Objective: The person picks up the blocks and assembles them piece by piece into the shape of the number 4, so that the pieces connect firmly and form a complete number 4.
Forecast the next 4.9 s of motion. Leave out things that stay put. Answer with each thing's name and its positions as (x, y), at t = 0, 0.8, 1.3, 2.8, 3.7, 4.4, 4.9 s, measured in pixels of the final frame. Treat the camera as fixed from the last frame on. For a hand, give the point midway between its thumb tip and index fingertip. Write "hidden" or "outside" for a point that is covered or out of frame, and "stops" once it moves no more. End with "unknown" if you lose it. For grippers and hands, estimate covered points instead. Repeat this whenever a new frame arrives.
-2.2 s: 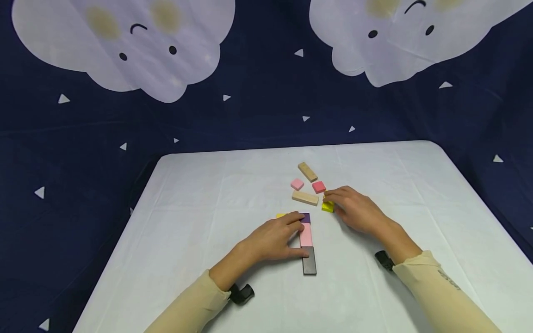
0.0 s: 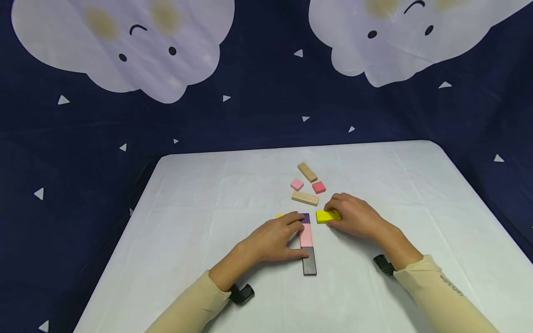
right hand: (327, 218) (321, 222) (320, 222) (310, 202) (303, 201) (298, 203) (297, 203)

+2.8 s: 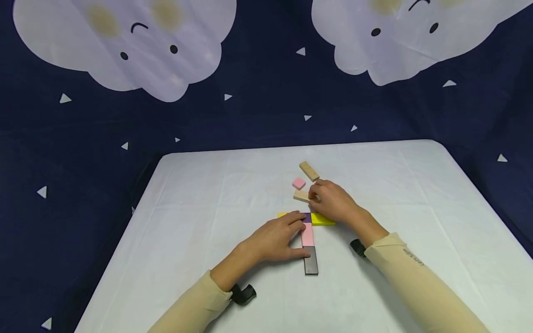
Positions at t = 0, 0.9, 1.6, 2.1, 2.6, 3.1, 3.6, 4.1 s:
right hand: (311, 201) (305, 200) (300, 202) (299, 203) (302, 198) (308, 190) (314, 187) (321, 188)

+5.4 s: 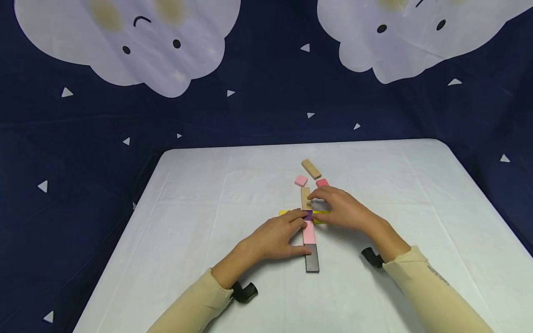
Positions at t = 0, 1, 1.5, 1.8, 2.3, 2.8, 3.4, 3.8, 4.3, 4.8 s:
left hand: (308, 241) (310, 238) (309, 238) (309, 239) (310, 237) (309, 227) (308, 190) (306, 179) stops
right hand: (312, 209) (311, 236) stops

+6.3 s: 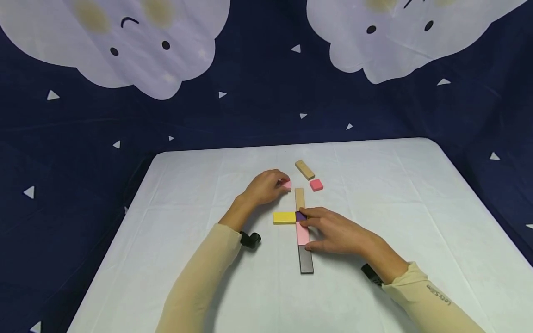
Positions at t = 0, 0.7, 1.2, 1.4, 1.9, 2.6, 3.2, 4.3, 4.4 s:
light pink square block: (286, 186) (273, 192) (267, 202) (267, 206) (267, 215) stops
left hand: (290, 185) (275, 191) (269, 202) (269, 206) (270, 215) (270, 217) (270, 219) (285, 198) (286, 196)

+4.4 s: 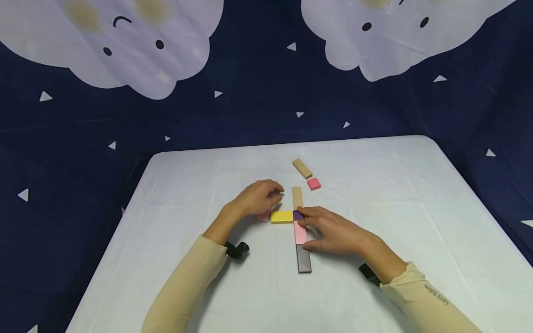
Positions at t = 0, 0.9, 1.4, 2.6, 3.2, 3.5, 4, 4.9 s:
long natural wood block: (302, 168) (302, 168) (302, 168) (303, 168) (297, 171) (289, 172) (279, 183) (273, 194)
left hand: (283, 195) (288, 179) (298, 171) (303, 173) (298, 173) (290, 174) (279, 185) (274, 193)

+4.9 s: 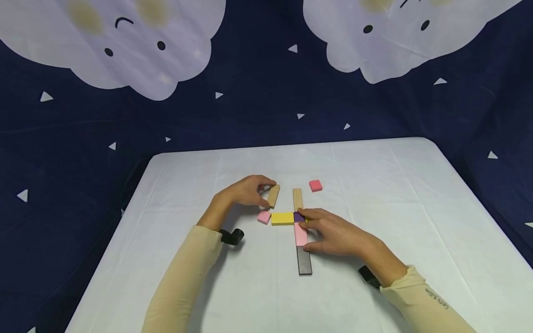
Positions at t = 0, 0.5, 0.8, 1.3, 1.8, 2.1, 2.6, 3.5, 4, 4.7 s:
left hand: (274, 194) (279, 191) (278, 192) (277, 195) (278, 196) (279, 196) (282, 192) (306, 183) (319, 187) (317, 187)

